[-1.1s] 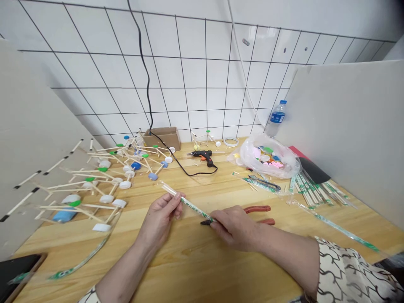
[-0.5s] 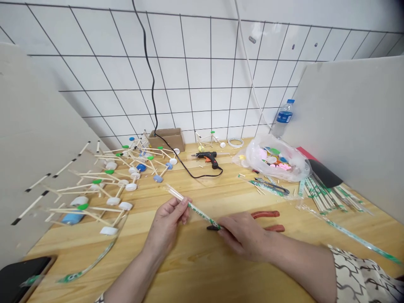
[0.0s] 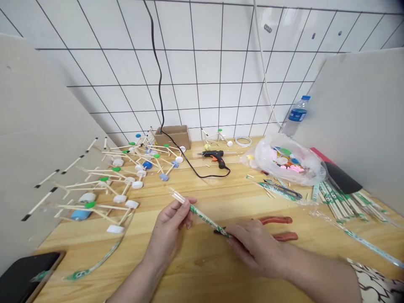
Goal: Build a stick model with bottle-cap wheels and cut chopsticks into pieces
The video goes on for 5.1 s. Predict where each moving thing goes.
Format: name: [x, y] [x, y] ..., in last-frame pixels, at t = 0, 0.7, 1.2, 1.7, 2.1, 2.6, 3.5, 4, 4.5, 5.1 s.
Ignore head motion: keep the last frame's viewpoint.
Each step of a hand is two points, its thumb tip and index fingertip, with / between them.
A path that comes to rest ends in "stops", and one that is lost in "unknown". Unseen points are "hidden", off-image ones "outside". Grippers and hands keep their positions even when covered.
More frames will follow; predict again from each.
pair of wooden chopsticks: [203, 217] [206, 218] [208, 217] [210, 221] [211, 221] [213, 219] [207, 233] [217, 253] [216, 224] [215, 222]
green and clear chopstick wrapper: [207, 221] [210, 221] [213, 222] [216, 226] [220, 230] [223, 230] [205, 258] [205, 278] [185, 259] [167, 241]
left hand: [191, 204]/[195, 203] [189, 198]/[193, 195] [193, 193]/[194, 194] [196, 198]/[198, 200] [202, 204]/[203, 206] [210, 210]/[213, 211] [213, 215]/[213, 233] [231, 241]/[223, 262] [220, 226]/[215, 242] [213, 224]/[212, 233]
right hand: [234, 241]/[230, 246] [232, 238]/[224, 240] [233, 241]/[235, 249] [232, 242]/[241, 254] [232, 242]/[238, 253] [230, 240]/[235, 252] [230, 225]/[233, 237] [239, 202]/[241, 215] [239, 203]/[242, 212] [237, 214]/[234, 219]

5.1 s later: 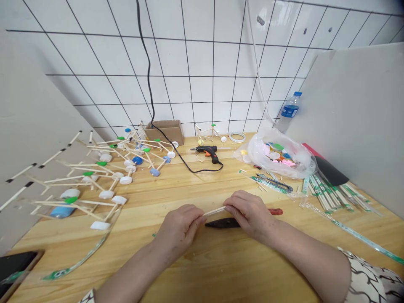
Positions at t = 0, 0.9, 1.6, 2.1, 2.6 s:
pair of wooden chopsticks: [206, 215] [206, 209] [208, 203] [206, 206] [209, 212]
green and clear chopstick wrapper: [155, 235] [152, 223] [148, 218] [147, 220] [146, 221]
left hand: [204, 217]/[204, 226] [199, 212]/[200, 218] [194, 207]/[194, 214] [193, 208]/[194, 215] [199, 213]/[199, 221]
right hand: [229, 206]/[225, 211] [231, 203]/[230, 209] [237, 194]/[237, 201] [234, 198]/[235, 206] [231, 207]/[231, 214]

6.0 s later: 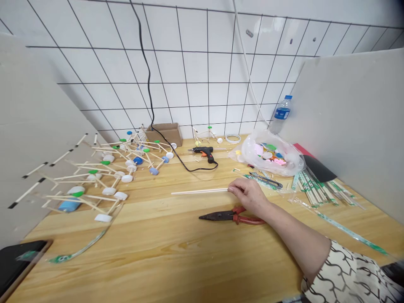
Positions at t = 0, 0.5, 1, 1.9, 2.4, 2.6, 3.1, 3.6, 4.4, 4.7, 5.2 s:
pair of wooden chopsticks: [205, 191] [205, 188] [204, 189] [208, 193] [212, 191] [213, 191] [213, 191] [213, 191] [217, 190] stops
right hand: [229, 188]/[229, 193] [231, 186]/[229, 192] [230, 187]/[230, 194] [228, 186]/[229, 187] [231, 180]/[228, 181] [231, 179]/[228, 181] [233, 177]/[228, 180] [233, 176]/[228, 179] [234, 175]/[232, 179] stops

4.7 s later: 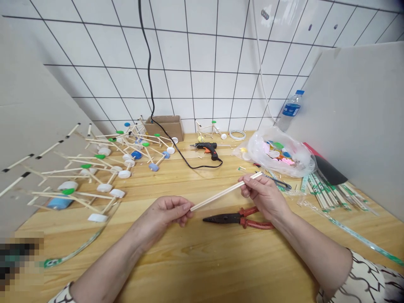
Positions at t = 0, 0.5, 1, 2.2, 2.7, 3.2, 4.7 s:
pair of wooden chopsticks: [225, 192] [225, 194] [235, 195] [249, 178] [255, 176] [258, 175] [235, 199]
left hand: [193, 206]/[194, 210] [197, 211]/[192, 219] [205, 215]/[198, 223] [209, 211]/[205, 222] [208, 211]/[205, 223] [208, 211]/[205, 222] [215, 225]/[214, 237]
right hand: [244, 177]/[241, 181] [243, 179]/[240, 183] [231, 195]/[228, 195] [244, 189]/[243, 195] [246, 186]/[246, 193] [246, 185]/[246, 193] [226, 201]/[228, 207]

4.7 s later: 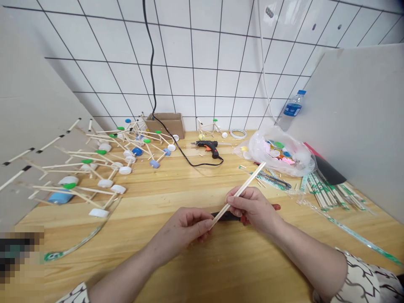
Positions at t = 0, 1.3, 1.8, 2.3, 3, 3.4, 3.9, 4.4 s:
pair of wooden chopsticks: [236, 196] [234, 197] [232, 199] [209, 191] [209, 191] [210, 192] [212, 193] [229, 201]
left hand: [216, 221]/[215, 233] [216, 223]/[209, 232] [218, 222]/[217, 235] [205, 209]/[204, 218] [204, 210]/[204, 215] [204, 211]/[204, 217] [205, 212]/[204, 219] [214, 223]/[210, 238]
right hand: [227, 198]/[229, 204] [229, 194]/[227, 199] [224, 202]/[224, 210] [232, 190]/[221, 194] [230, 211]/[226, 195] [230, 206]/[232, 201] [235, 189]/[246, 210] [224, 206]/[221, 210]

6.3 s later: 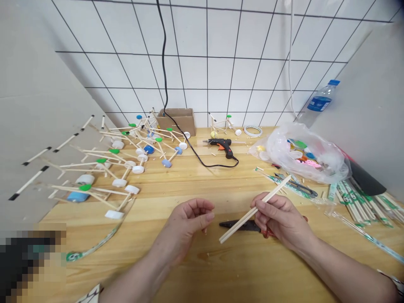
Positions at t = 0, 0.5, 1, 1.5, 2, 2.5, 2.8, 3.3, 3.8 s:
left hand: [218, 215]/[213, 208] [197, 192]/[215, 202] [203, 201]/[210, 194] [204, 206]/[209, 191] [209, 213]/[211, 199] [168, 182]/[198, 179] [157, 177]/[190, 175] [155, 177]/[187, 174] [168, 181]/[192, 176]

